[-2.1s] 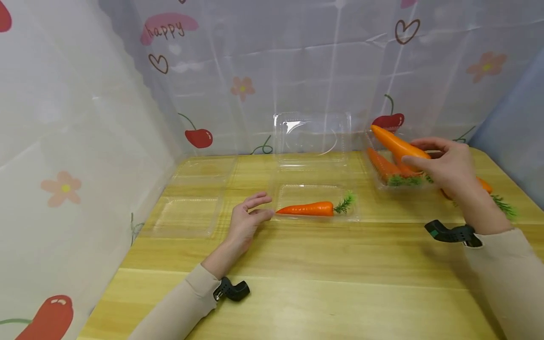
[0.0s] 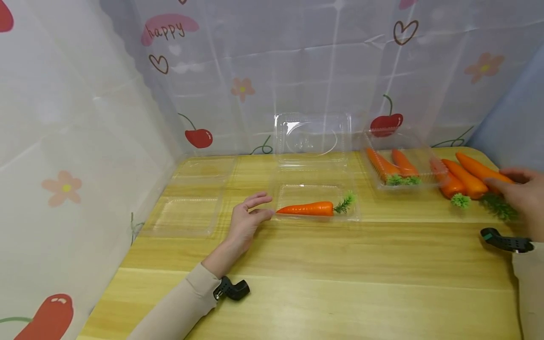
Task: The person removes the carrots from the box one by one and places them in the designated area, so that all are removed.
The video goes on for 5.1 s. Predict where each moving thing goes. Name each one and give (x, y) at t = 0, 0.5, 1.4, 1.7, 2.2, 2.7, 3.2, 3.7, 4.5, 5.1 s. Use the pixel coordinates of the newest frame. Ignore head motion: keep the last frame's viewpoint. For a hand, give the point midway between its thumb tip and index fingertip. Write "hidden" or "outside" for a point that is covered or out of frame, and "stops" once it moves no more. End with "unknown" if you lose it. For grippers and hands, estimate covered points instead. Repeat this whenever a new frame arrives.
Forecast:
right hand: (503, 174) (499, 174) (504, 164) (495, 156) (453, 140) (420, 147) (391, 156) (356, 168) (329, 193) (320, 198)

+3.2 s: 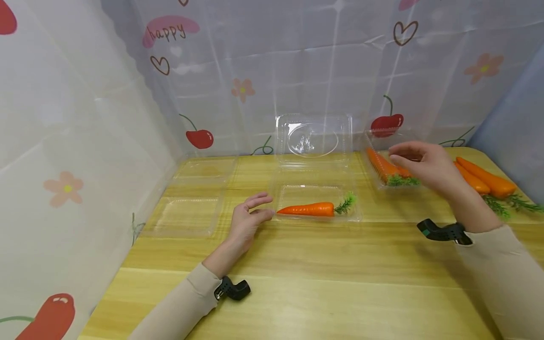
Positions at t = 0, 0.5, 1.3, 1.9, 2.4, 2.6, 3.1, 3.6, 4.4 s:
dark orange toy carrot: (310, 209) (310, 209) (310, 209) (310, 209) (309, 211) (308, 211) (308, 211) (307, 202) (321, 182)
right hand: (391, 156) (357, 168) (330, 193) (321, 198) (317, 207) (317, 209) (319, 212) (317, 205) (328, 186)

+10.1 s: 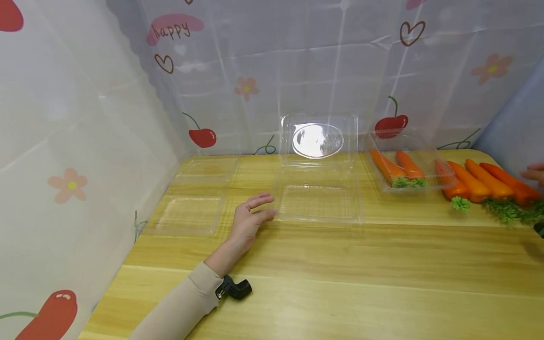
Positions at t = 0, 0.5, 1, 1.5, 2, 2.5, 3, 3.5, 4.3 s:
open clear plastic clamshell box: (320, 178) (320, 178) (319, 180) (320, 181) (320, 182) (316, 188) (307, 191) (297, 194) (277, 192)
left hand: (276, 205) (275, 204) (275, 204) (275, 205) (275, 206) (270, 212) (262, 218) (250, 224) (235, 223)

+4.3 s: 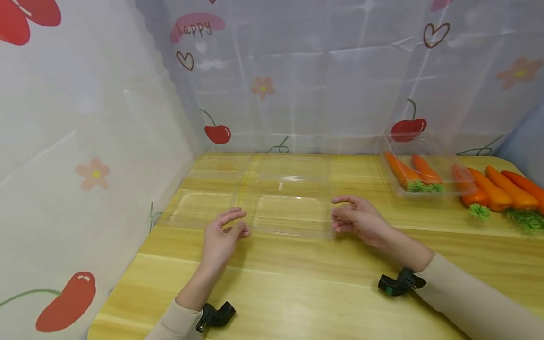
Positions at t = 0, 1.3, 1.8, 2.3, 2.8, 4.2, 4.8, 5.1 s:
open clear plastic clamshell box: (291, 191) (279, 191) stops
closed clear plastic box with two carrots: (422, 166) (422, 166) (422, 166) (422, 166) (422, 166) (419, 172) (410, 181) (404, 185)
left hand: (247, 219) (245, 219) (258, 221) (264, 222) (292, 218) (345, 218) (358, 215) (362, 210)
right hand: (334, 206) (325, 204) (360, 202) (392, 208) (412, 204) (422, 207) (435, 217) (447, 221)

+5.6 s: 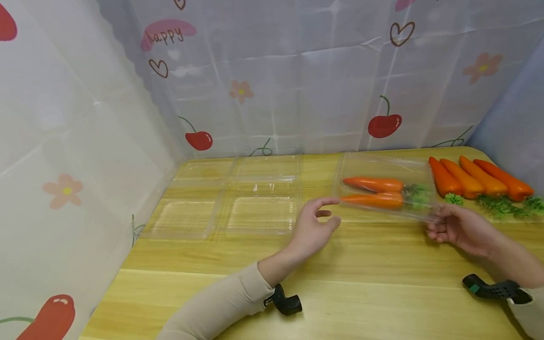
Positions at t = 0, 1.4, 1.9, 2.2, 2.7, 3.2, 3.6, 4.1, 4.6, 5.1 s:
right hand: (437, 213) (447, 216) (449, 213) (450, 222) (450, 224) (449, 221) (448, 218) (447, 217) (446, 215) (454, 209)

